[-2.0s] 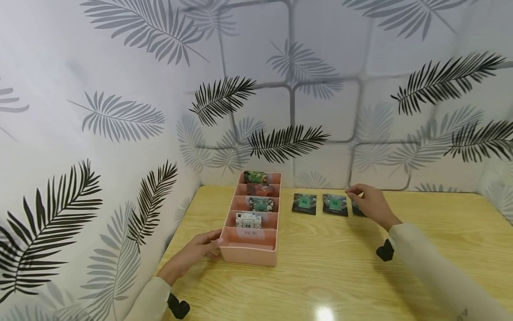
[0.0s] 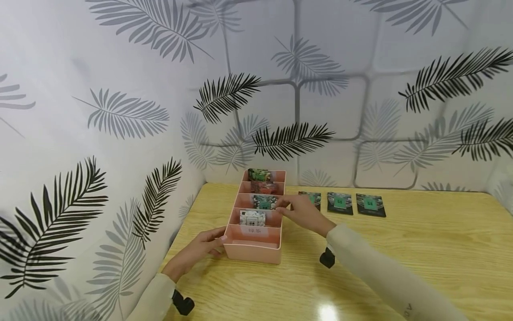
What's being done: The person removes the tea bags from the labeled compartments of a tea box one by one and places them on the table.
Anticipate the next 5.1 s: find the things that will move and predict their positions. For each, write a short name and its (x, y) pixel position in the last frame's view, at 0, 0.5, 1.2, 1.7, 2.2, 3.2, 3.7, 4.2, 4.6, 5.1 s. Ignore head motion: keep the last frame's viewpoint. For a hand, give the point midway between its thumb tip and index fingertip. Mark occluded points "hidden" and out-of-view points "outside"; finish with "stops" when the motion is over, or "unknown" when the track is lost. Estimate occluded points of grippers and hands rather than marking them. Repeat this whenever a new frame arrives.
white tea bag: (252, 218) (252, 218) (247, 217) (244, 220) (249, 217) (266, 204) (276, 203) (292, 204) (307, 205) (329, 204)
right hand: (275, 206) (267, 212) (258, 211) (254, 216) (257, 209) (277, 194) (287, 193) (302, 192) (316, 194) (337, 193)

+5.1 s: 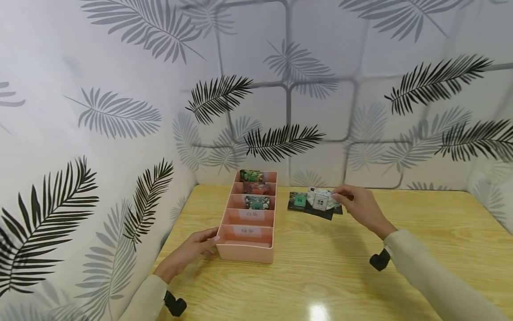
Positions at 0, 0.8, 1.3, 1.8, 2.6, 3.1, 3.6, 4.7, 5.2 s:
white tea bag: (320, 203) (352, 202) (372, 202) (386, 205) (389, 205) (391, 206) (387, 211) stops
right hand: (328, 193) (358, 191) (376, 190) (386, 189) (390, 191) (391, 193) (391, 193) (340, 181) (313, 182)

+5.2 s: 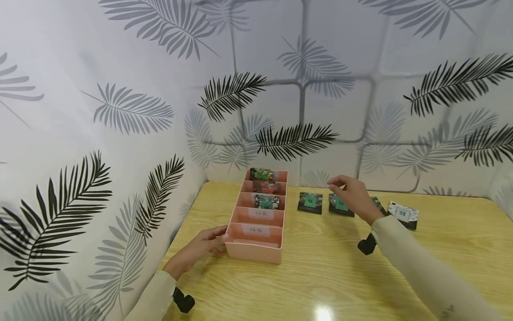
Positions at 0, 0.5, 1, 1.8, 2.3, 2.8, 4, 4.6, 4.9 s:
teal floral tea bag: (267, 202) (267, 202) (267, 202) (265, 202) (261, 201) (264, 202) (265, 195) (278, 188) (288, 187)
right hand: (324, 183) (300, 187) (281, 194) (275, 202) (273, 198) (274, 200) (275, 187) (290, 181) (299, 183)

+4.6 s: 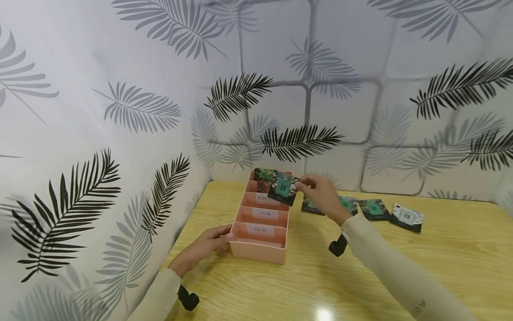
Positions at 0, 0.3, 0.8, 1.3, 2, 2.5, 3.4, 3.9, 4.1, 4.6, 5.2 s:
teal floral tea bag: (283, 188) (293, 188) (308, 195) (313, 208) (315, 222) (315, 226) (314, 228) (309, 227) stops
right hand: (294, 182) (303, 184) (315, 190) (320, 200) (322, 213) (321, 215) (319, 216) (321, 211) (320, 208) (311, 200) (293, 191)

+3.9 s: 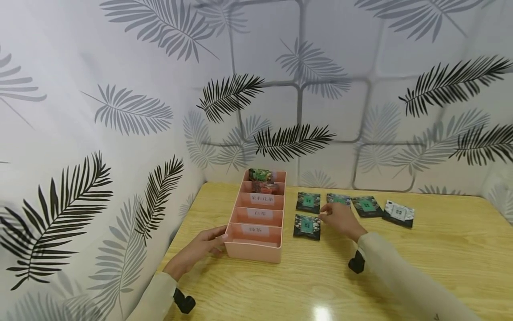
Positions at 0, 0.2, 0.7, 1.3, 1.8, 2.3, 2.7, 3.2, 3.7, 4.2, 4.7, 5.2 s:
red tea bag: (265, 188) (265, 188) (265, 188) (265, 188) (265, 188) (262, 187) (263, 187) (262, 186) (263, 185) (273, 181) (288, 187) (305, 197)
right hand: (315, 209) (314, 206) (305, 199) (287, 190) (275, 187) (273, 184) (272, 185) (271, 187) (274, 180) (283, 175) (298, 181) (314, 190)

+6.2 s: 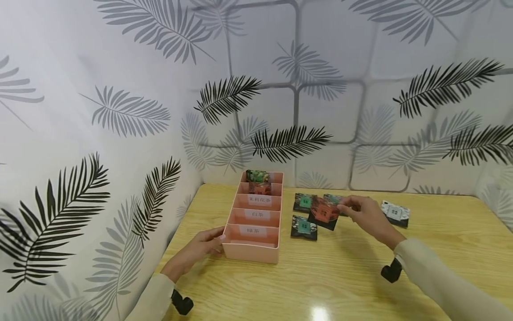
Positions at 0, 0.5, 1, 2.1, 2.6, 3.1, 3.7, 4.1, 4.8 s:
red tea bag: (324, 212) (332, 221) (336, 224) stops
right hand: (332, 204) (339, 210) (342, 212) (340, 213) (341, 213) (343, 206) (332, 198) (317, 194) (294, 188)

